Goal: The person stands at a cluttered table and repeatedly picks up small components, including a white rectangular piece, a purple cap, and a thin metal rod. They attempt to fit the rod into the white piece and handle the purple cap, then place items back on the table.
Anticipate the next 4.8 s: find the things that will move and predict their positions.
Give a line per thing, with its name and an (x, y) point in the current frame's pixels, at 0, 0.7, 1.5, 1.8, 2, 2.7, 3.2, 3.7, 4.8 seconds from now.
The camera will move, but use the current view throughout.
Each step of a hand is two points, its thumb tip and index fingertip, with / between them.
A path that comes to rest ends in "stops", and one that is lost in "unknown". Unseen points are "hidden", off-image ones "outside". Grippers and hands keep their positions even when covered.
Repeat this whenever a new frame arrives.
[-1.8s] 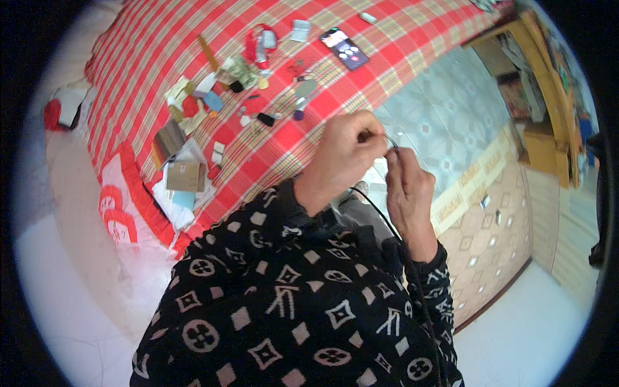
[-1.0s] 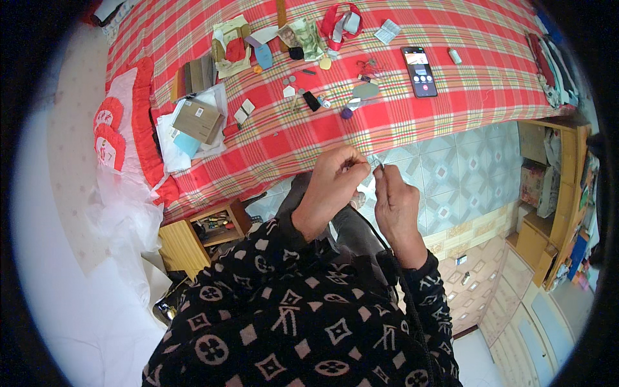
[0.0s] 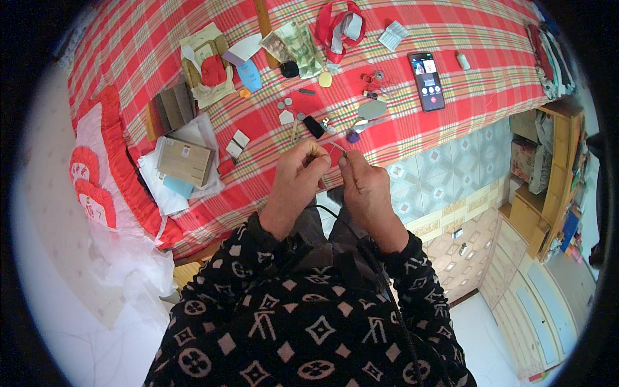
thin metal rod tool: (338, 147) (340, 129) (341, 86) (340, 90) stops
dark metal bobbin case: (365, 77) (365, 77) (365, 77) (365, 77) (365, 77) (365, 77) (365, 77) (367, 80) (356, 127)
small cream spool with dark thread: (370, 95) (370, 95) (370, 95) (370, 95) (370, 95) (375, 100) (351, 129) (317, 114) (317, 114)
left hand: (327, 157)/(327, 163) (322, 146)/(321, 151) (285, 142)/(285, 145) (270, 149)/(272, 152) (268, 148)/(269, 150) (277, 147)/(276, 150) (297, 141)/(298, 140) (290, 138)/(290, 137) (307, 122)/(315, 123)
right hand: (337, 164)/(343, 167) (343, 149)/(346, 149) (342, 111)/(346, 100) (313, 99)/(313, 87) (313, 110)/(314, 101) (381, 107)/(381, 96) (352, 133)/(353, 125) (370, 80)/(371, 76) (357, 131)/(353, 115)

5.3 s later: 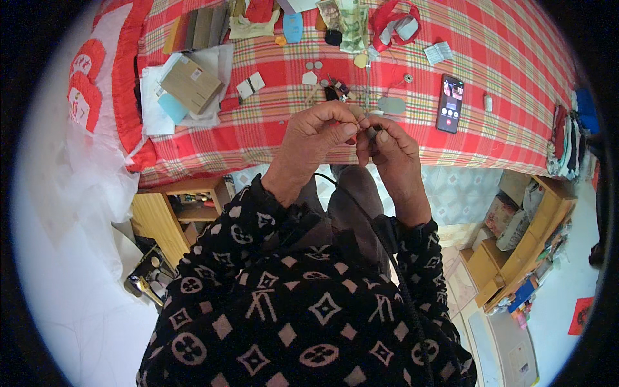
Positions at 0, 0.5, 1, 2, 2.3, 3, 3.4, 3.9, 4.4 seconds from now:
dark metal bobbin case: (372, 133) (402, 144) (401, 148) (354, 144) (342, 145) (306, 149) (299, 151) (267, 167) (203, 175)
left hand: (351, 128)/(355, 128) (385, 141)/(391, 139) (388, 140)/(392, 138) (347, 147)/(343, 134) (340, 151)/(335, 136) (311, 158)/(301, 148) (302, 161)/(295, 153) (276, 172)/(268, 161) (202, 182)/(211, 170)
right hand: (380, 131)/(363, 120) (398, 152)/(402, 131) (404, 154)/(403, 132) (364, 139)/(360, 134) (356, 140)/(352, 135) (321, 142)/(322, 135) (308, 146)/(307, 142) (299, 151)/(297, 147) (322, 148)/(320, 146)

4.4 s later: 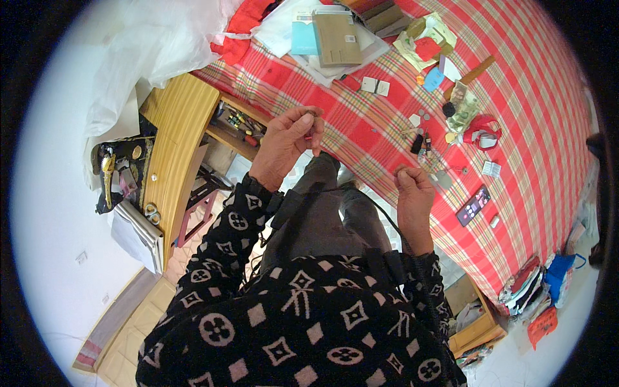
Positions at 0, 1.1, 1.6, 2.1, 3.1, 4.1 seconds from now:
dark metal bobbin case: (312, 113) (261, 134) hidden hidden hidden hidden
left hand: (306, 117)/(319, 115) (262, 141)/(261, 129) (265, 142)/(266, 128) (258, 134)/(260, 132) (349, 92)/(357, 83) (364, 88)/(369, 82)
right hand: (401, 173)/(401, 171) (423, 176)/(422, 173) (426, 173)/(423, 171) (427, 174)/(426, 172) (427, 189)/(427, 185) (418, 184)/(420, 177)

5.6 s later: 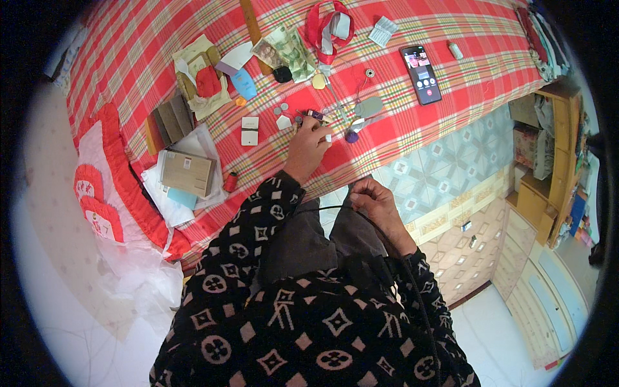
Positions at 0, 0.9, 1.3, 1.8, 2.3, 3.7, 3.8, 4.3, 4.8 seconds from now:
thin metal rod tool: (334, 95) (334, 95) (334, 95) (334, 95) (334, 95) (324, 77) (312, 100) (287, 170) (275, 202)
small silver bobbin: (369, 73) (369, 73) (369, 74) (377, 83) (343, 166) (277, 250) (276, 248) hidden hidden
small white ring piece: (328, 138) (260, 120) stops
left hand: (327, 142)/(329, 131) (261, 135)/(254, 116) (251, 137)/(244, 118) (272, 141)/(269, 120) (347, 168)/(342, 144) (273, 246)/(269, 236) (270, 243)/(269, 234) (282, 201)/(289, 194) (274, 221)/(283, 225)
right hand: (352, 196)/(353, 193) (392, 96)/(395, 94) (376, 77)/(381, 71) (376, 96)/(387, 78) (344, 176)/(350, 144) (330, 62)/(325, 58) (311, 82)/(307, 81) (286, 163)/(281, 167) (307, 155)/(308, 156)

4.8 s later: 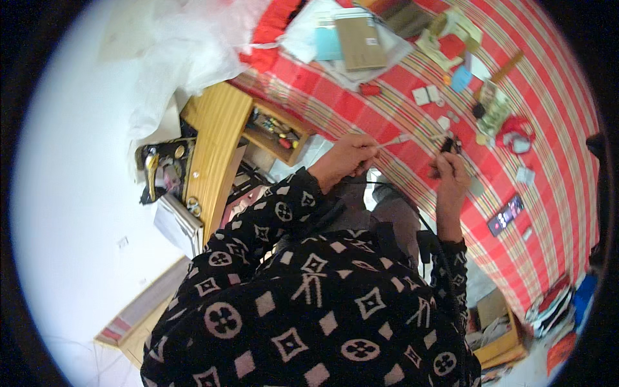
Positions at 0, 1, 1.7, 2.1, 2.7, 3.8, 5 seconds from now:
thin metal rod tool: (389, 143) (269, 132) hidden hidden hidden hidden hidden
red thread spool: (369, 89) (369, 89) (369, 89) (369, 89) (369, 89) (428, 169) (441, 171)
left hand: (373, 150)/(372, 160) (265, 130)/(270, 131) (270, 141)/(271, 135) (289, 153)/(291, 149) (288, 152)/(291, 148) (435, 175)/(443, 163) (446, 179)/(456, 168)
right hand: (440, 157)/(437, 157) (440, 163)/(437, 162) (439, 169)/(437, 162) (434, 170)/(432, 171) (394, 114)/(393, 100) (432, 186)/(448, 174) (453, 203)/(454, 205)

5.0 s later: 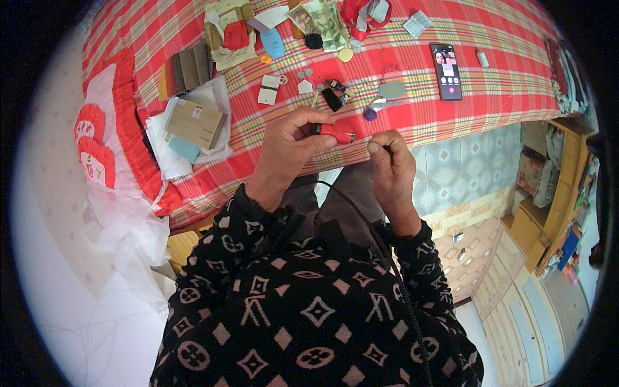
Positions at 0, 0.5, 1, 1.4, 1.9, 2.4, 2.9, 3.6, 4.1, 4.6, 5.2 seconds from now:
red thread spool: (336, 133) (333, 129) (303, 147) (286, 146) (280, 143) (278, 142) (277, 142) (277, 141) (256, 111) stops
small cream spool with dark thread: (338, 86) (338, 86) (338, 86) (338, 86) (338, 86) (338, 86) (338, 100) (331, 119) (316, 137) (282, 147) (182, 174)
small teal thread bobbin: (345, 99) (345, 99) (345, 99) (348, 98) (352, 97) (330, 116) stops
left hand: (334, 143)/(333, 122) (331, 141)/(328, 118) (301, 147)/(300, 137) (282, 147)/(282, 137) (276, 142)/(278, 134) (275, 140)/(276, 134) (274, 142)/(273, 134) (272, 140)/(272, 133) (286, 136)/(285, 123) (270, 145)/(276, 141) (173, 177)/(185, 168)
right hand: (373, 144)/(375, 145) (356, 137)/(358, 130) (345, 127)/(346, 121) (350, 102)/(353, 91) (361, 106)/(359, 105) (349, 100)/(354, 90) (337, 108)/(344, 103) (334, 130)/(333, 113) (324, 147)/(324, 139) (306, 143)/(298, 128) (371, 78)/(367, 80)

